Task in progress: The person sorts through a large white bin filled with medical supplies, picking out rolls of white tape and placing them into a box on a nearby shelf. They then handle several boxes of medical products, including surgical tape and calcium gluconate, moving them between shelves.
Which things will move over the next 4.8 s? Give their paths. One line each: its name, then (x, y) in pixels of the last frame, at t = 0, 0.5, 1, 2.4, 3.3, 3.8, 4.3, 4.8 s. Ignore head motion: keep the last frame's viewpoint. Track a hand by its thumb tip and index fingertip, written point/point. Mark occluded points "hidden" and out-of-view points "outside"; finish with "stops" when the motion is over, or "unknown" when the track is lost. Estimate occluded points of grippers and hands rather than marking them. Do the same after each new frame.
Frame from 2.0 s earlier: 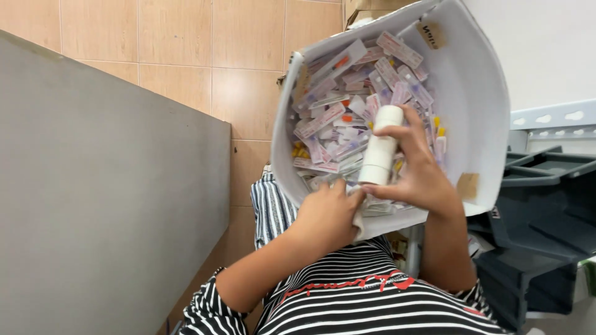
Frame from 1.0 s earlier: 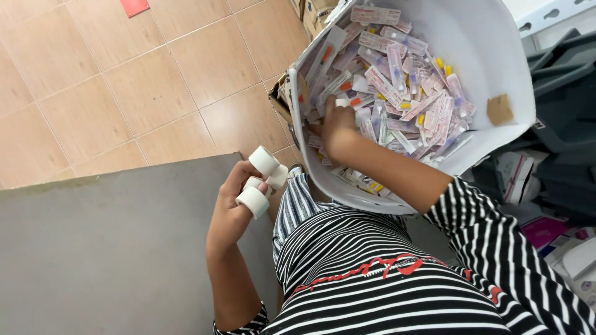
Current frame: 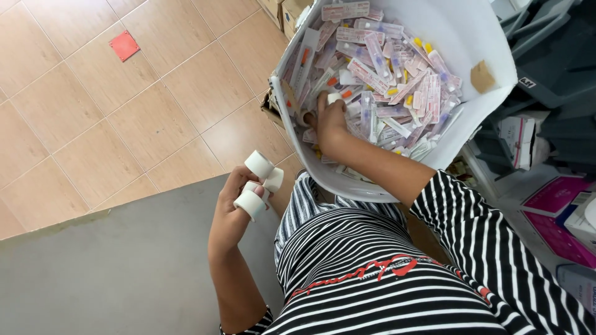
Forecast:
bunch of white tape rolls: (258, 184) (269, 185) (353, 168) (353, 161) (344, 153) (302, 151) (291, 156) (376, 193)
long stack of white tape rolls: (335, 100) (358, 123) (408, 156) (359, 168) hidden hidden hidden hidden
stack of three white tape rolls: hidden hidden hidden hidden hidden hidden (343, 153) (444, 219)
left hand: (261, 186)/(261, 179) (272, 190)/(276, 163) (352, 160)/(361, 145) (332, 145)/(362, 131) (334, 131)/(351, 126) (283, 141)/(300, 130) (272, 143)/(290, 130) (373, 176)/(392, 169)
right hand: (330, 136)/(312, 114) (364, 163)/(341, 114) (401, 164)/(412, 150) (360, 215)/(363, 162) (407, 149)/(414, 139) (364, 157)/(347, 143) (358, 164)/(338, 135) (426, 251)/(483, 194)

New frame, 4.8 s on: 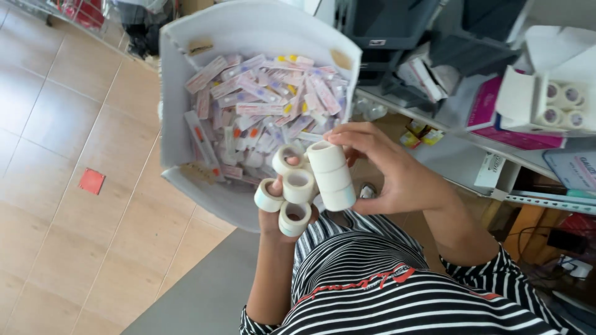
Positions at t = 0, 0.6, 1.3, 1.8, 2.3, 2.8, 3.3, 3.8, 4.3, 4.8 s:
bunch of white tape rolls: (290, 189) (444, 182) (471, 187) (482, 173) (494, 167) (461, 174) (459, 179) (454, 169) (455, 168) (470, 167)
stack of three white tape rolls: (332, 176) (514, 164) (558, 174) (564, 159) (553, 156) (542, 163) (515, 159) (463, 150) (462, 150) (477, 151)
single white tape roll: hidden hidden hidden hidden hidden hidden hidden hidden (501, 162) (593, 112)
left hand: (273, 180)/(291, 161) (442, 165)/(463, 158) (480, 168)/(492, 169) (477, 159)/(490, 148) (474, 159)/(501, 139) (458, 154)/(470, 144) (443, 151)/(477, 159) (437, 147)/(470, 148) (433, 146)/(466, 144) (448, 145)/(484, 142)
right hand: (347, 208)/(335, 139) (525, 175)/(508, 142) (548, 197)/(560, 152) (588, 157)/(554, 141) (532, 172)/(536, 143) (535, 177)/(540, 137) (520, 162)/(512, 146) (532, 149)/(515, 145) (492, 176)/(493, 148) (567, 123)/(584, 98)

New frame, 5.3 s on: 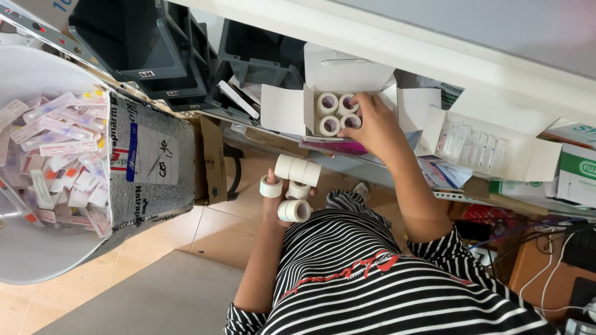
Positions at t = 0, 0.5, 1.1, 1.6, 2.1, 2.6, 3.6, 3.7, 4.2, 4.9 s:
left hand: (267, 171)/(305, 167) (265, 167)/(301, 162) (264, 169)/(298, 163) (266, 168)/(300, 163) (267, 169)/(301, 165) (265, 168)/(298, 166) (266, 172)/(299, 170) (266, 171)/(299, 171) (265, 171)/(296, 168) (261, 171)/(292, 168)
right hand: (339, 134)/(355, 104) (388, 111)/(398, 101) (302, 139)/(301, 123) (343, 108)/(349, 86) (357, 121)/(358, 105) (352, 139)/(355, 125) (330, 139)/(318, 116) (330, 139)/(316, 118) (332, 142)/(317, 124) (332, 138)/(309, 127)

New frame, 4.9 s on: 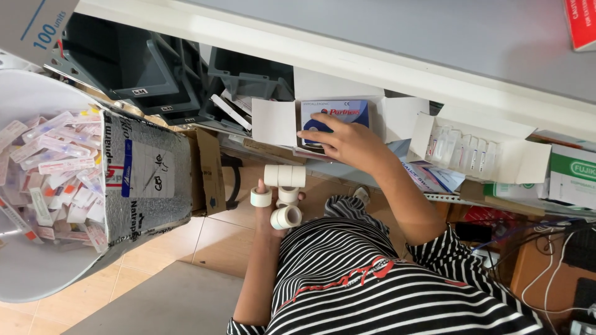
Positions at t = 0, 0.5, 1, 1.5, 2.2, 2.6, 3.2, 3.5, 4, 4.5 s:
blue and white surgical tape box: (335, 124) (340, 123) (341, 123) (343, 123) (345, 124) stops
left hand: (257, 180)/(288, 176) (256, 181)/(286, 175) (256, 180)/(285, 173) (255, 182)/(285, 170) (254, 180)/(282, 165) stops
right hand: (325, 145)/(302, 135) (326, 149)/(313, 140) (325, 148)/(309, 142) (327, 149)/(315, 149) (343, 146)/(323, 155) (343, 146)/(312, 146) (343, 147)/(315, 143) (333, 146)/(314, 139) (336, 145)/(309, 143) (350, 143)/(318, 144)

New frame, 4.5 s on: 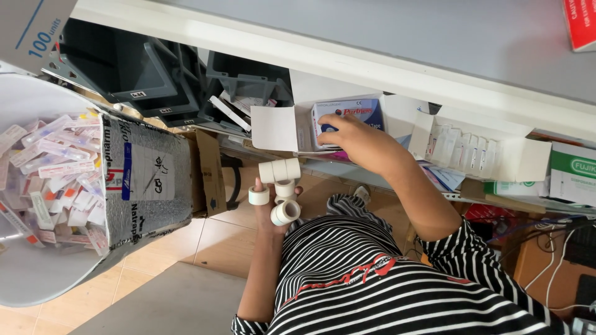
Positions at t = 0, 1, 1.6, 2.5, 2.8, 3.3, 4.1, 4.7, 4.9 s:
bunch of white tape rolls: (279, 191) (280, 190) (281, 189) (285, 189) (283, 188) (303, 186) (398, 186) (324, 212) (296, 217)
stack of three white tape rolls: (279, 170) (280, 170) (280, 169) (288, 169) (287, 168) (309, 163) (402, 162) (317, 190) (287, 197)
blue and white surgical tape box: (347, 123) (346, 124) (326, 125) (328, 127) (336, 122) (454, 181) outside outside hidden
left hand: (255, 179)/(279, 170) (254, 178)/(283, 166) (255, 176)/(284, 165) (261, 172)/(292, 164) (257, 172)/(290, 161) (283, 163)/(317, 160) (373, 165)/(408, 155) (291, 206)/(322, 183) (263, 216)/(291, 189)
right hand: (349, 143)/(317, 145) (352, 129)/(380, 117) (335, 150)/(353, 89) (351, 150)/(340, 100) (354, 153)/(353, 95) (493, 234)/(587, 191) outside (378, 193)/(377, 175) (358, 186)/(358, 150)

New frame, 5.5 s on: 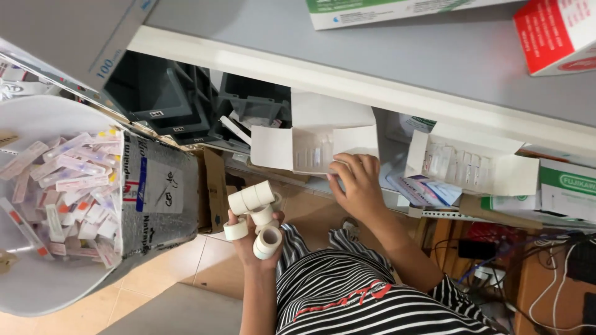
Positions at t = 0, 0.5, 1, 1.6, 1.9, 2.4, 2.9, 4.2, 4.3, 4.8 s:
bunch of white tape rolls: (256, 217) (248, 213) (256, 213) (254, 216) (271, 209) (269, 210) (260, 212) (259, 210) (258, 209) (263, 208)
stack of three white tape rolls: (251, 197) (243, 193) (251, 194) (249, 197) (269, 190) (266, 191) (256, 193) (256, 191) (254, 191) (260, 190)
left hand: (227, 210)/(252, 191) (218, 207)/(248, 187) (226, 208)/(255, 188) (224, 212)/(252, 191) (243, 201)/(270, 187) (243, 202)/(270, 188) (233, 205)/(259, 189) (232, 202)/(257, 187) (231, 203)/(256, 187) (238, 199)/(260, 185)
right hand: (330, 176)/(333, 167) (292, 177)/(285, 159) (336, 124)/(340, 115) (349, 105)/(350, 96) (342, 161)/(344, 155) (326, 170)/(324, 160) (308, 163)/(310, 158) (311, 178)/(302, 169) (317, 176)/(317, 167) (343, 177)/(345, 174)

